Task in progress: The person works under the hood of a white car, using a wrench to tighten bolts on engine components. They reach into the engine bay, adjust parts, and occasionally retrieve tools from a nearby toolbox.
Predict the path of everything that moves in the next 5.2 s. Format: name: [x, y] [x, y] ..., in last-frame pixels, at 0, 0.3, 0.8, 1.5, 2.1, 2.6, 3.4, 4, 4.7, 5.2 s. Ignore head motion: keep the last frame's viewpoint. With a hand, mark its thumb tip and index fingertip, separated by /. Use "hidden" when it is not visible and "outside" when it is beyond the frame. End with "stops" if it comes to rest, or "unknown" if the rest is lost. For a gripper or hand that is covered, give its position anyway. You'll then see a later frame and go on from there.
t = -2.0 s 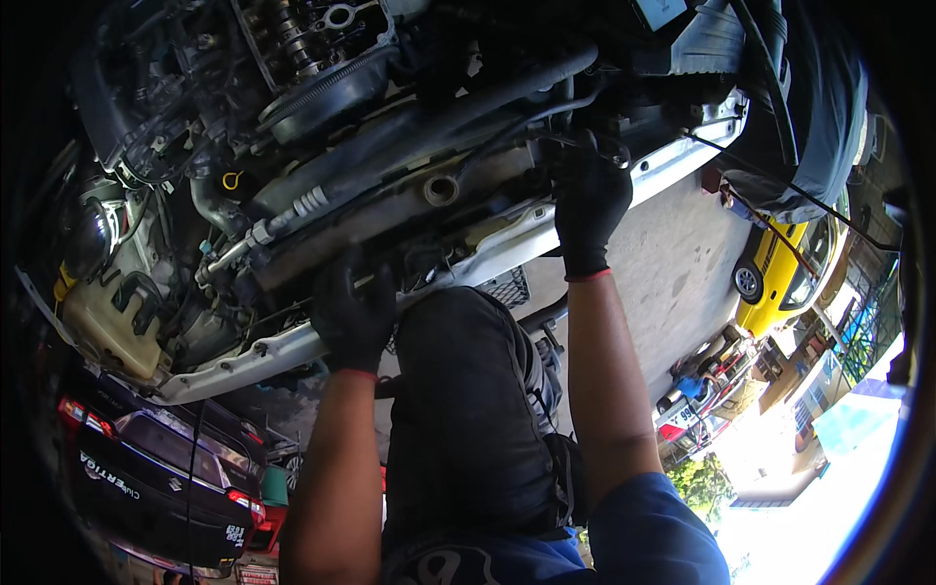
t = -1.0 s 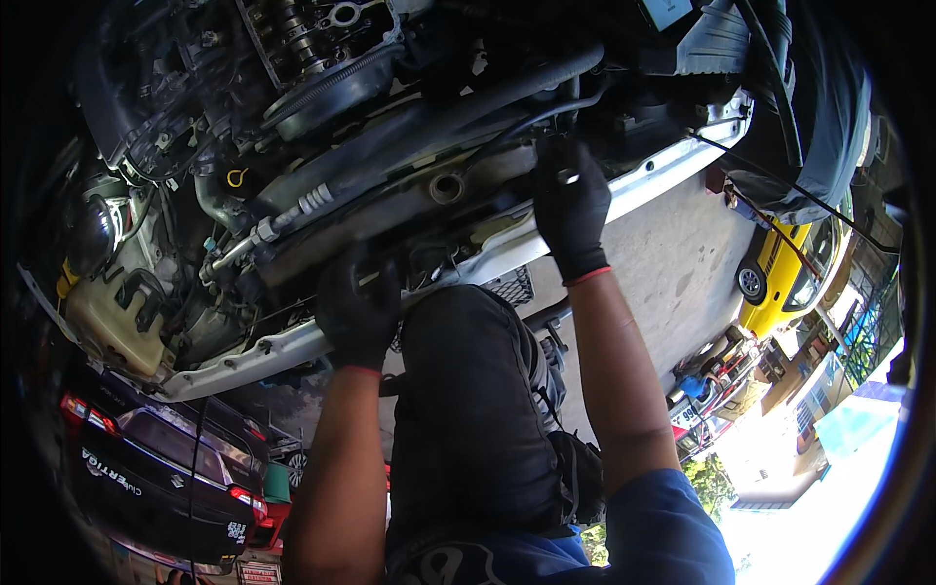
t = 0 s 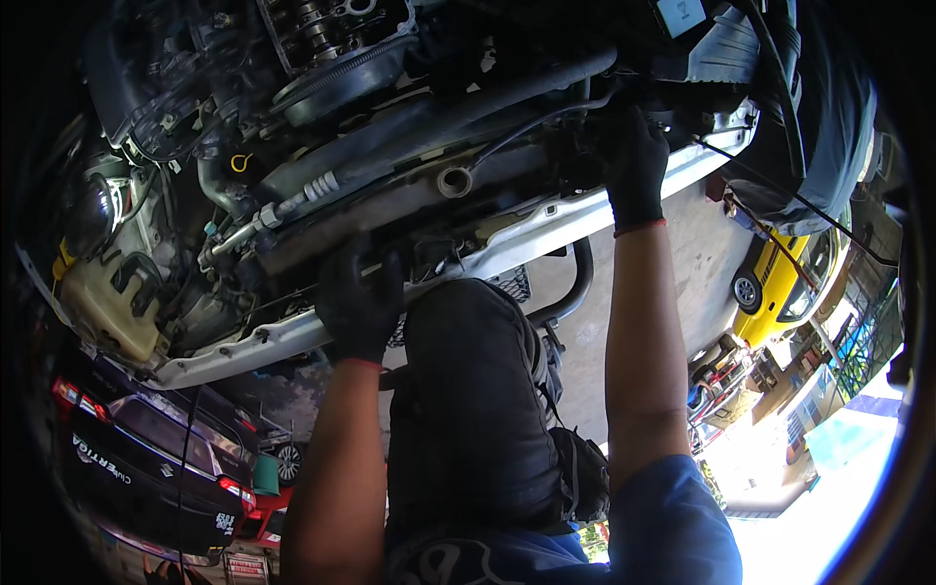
silver metal wrench: [626, 126] [598, 144] [607, 134] [575, 145] [331, 529] [603, 174] [595, 137] [622, 157] [615, 145] [607, 143]
left hand: [391, 257]/[365, 237] [388, 257]/[361, 239] [389, 258]/[362, 240] [388, 258]/[360, 238] [397, 256]/[370, 238] [390, 260]/[367, 242] [389, 261]/[365, 243] [371, 255]/[350, 236] [504, 205]/[493, 174] [523, 125]/[515, 104]
right hand: [630, 111]/[613, 112] [609, 136]/[595, 136] [620, 122]/[607, 121] [575, 144]/[586, 133] [386, 436]/[400, 413] [593, 186]/[578, 174] [608, 149]/[602, 134] [606, 144]/[610, 129] [600, 141]/[604, 126] [589, 140]/[600, 129]

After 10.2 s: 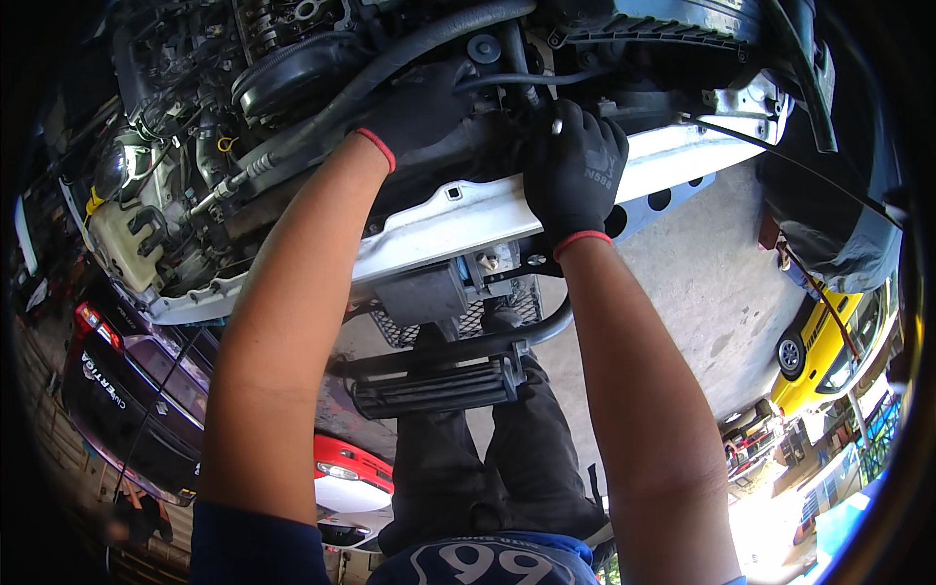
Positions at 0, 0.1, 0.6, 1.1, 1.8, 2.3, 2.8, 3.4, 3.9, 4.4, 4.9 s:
silver metal wrench: [556, 127] [557, 128] [566, 143] [571, 150] [604, 169] [586, 172] [587, 166] [586, 139] [580, 134] [575, 159] [595, 149]
right hand: [539, 126]/[554, 108] [536, 127]/[552, 112] [546, 133]/[557, 118] [555, 135]/[559, 118] [577, 142]/[582, 132] [569, 150]/[574, 141] [569, 148]/[574, 133] [566, 129]/[568, 117] [559, 125]/[565, 114] [559, 135]/[564, 117] [570, 140]/[573, 124]

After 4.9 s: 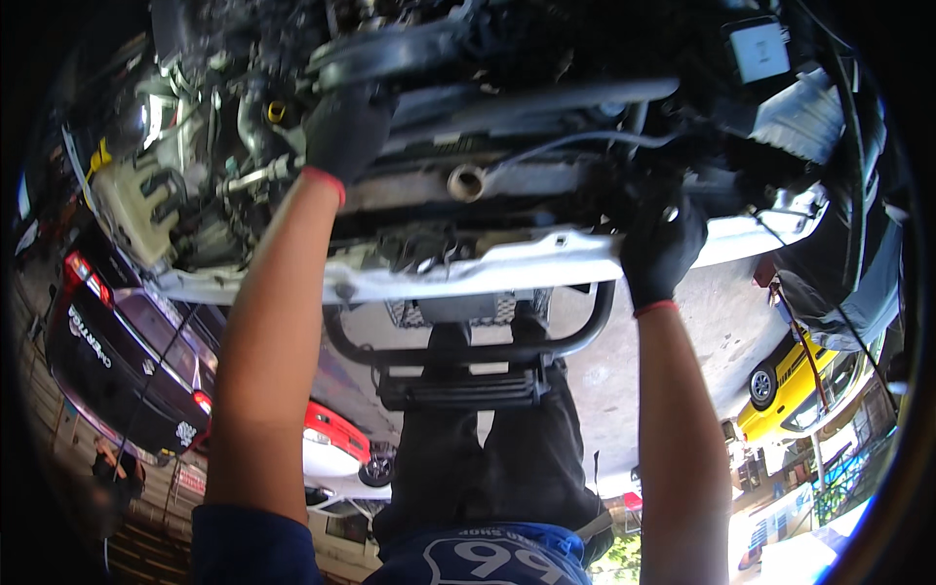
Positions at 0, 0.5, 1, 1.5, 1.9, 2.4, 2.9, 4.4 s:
silver metal wrench: [671, 214] [685, 207] [675, 212] [684, 210] [612, 205] [414, 211] [249, 265] [251, 239]
left hand: [396, 97]/[376, 94] [373, 110]/[360, 106] [336, 127]/[330, 119] [295, 119]/[302, 101] [245, 237]/[233, 233] [250, 237]/[233, 232] [258, 240]/[247, 231] [248, 241]/[240, 239]
right hand: [652, 199]/[657, 184] [659, 187]/[662, 176] [654, 193]/[660, 180] [661, 192]/[663, 174] [690, 174]/[688, 154] [399, 212]/[374, 177] [227, 280]/[219, 268] [322, 125]/[344, 115]

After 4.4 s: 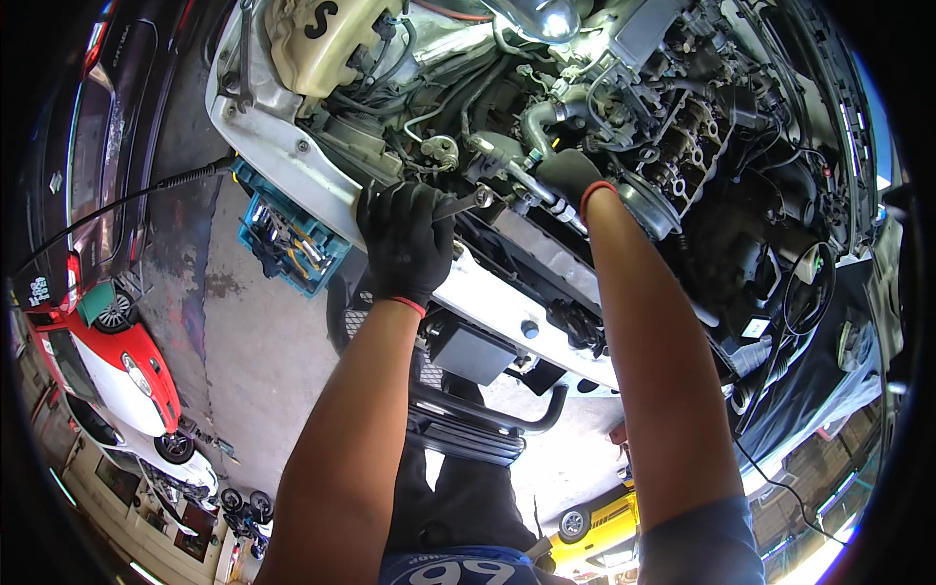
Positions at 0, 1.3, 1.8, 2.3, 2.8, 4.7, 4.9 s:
silver metal wrench: [450, 209] [455, 217] [450, 200] [433, 190] [436, 190] hidden [286, 305]
left hand: [444, 207]/[432, 194] [445, 215]/[429, 198] [443, 208]/[426, 196] [434, 198]/[423, 188] [439, 201]/[428, 189] [341, 326]/[355, 319] [276, 314]/[282, 320]
right hand: [538, 176]/[545, 181] [519, 153]/[551, 157] [544, 150]/[551, 152] [650, 330]/[656, 327] [627, 334]/[628, 336] [476, 481]/[492, 495] [428, 440]/[436, 434]

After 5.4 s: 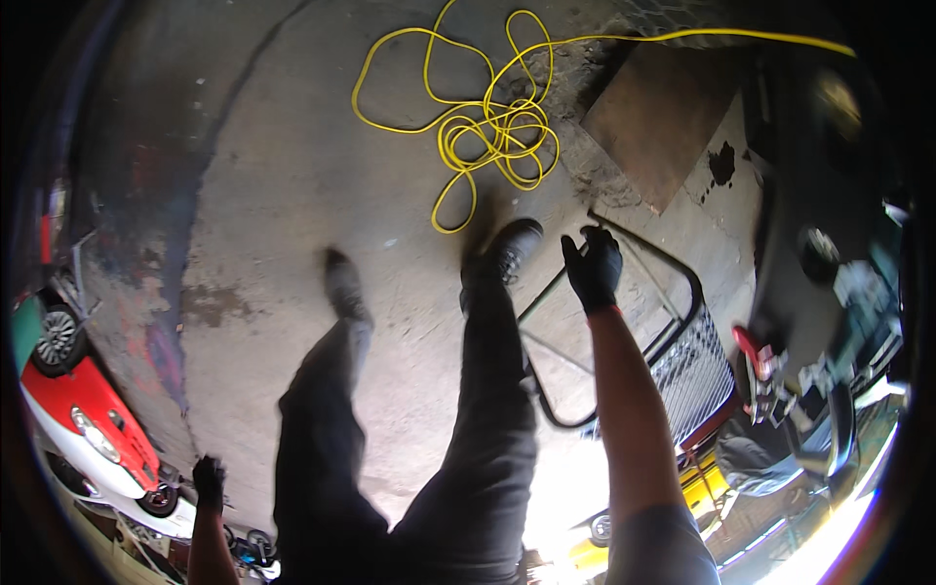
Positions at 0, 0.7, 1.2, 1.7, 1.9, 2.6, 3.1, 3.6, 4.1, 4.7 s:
silver metal wrench: [196, 446] hidden hidden [248, 408] [244, 424] [291, 445] [238, 403] [181, 343] [331, 358] [204, 447]
brown plywood board: [663, 117] [666, 112] [686, 99] [688, 104] [656, 104] [652, 109] [653, 123] [640, 338] hidden hidden
left hand: [213, 450]/[218, 456] [292, 416]/[297, 420] [280, 411]/[283, 414] [266, 414]/[267, 416] [266, 438]/[266, 439] [296, 460]/[298, 463] [308, 469]/[312, 473] [194, 362]/[200, 362] [313, 387]/[320, 367] [230, 477]/[255, 449]
right hand: [571, 242]/[590, 231] [613, 139]/[630, 122] [654, 147]/[674, 133] [629, 137]/[643, 126] [624, 132]/[638, 127] [615, 125]/[627, 120] [584, 167]/[592, 162] [449, 419]/[491, 392] outside unknown

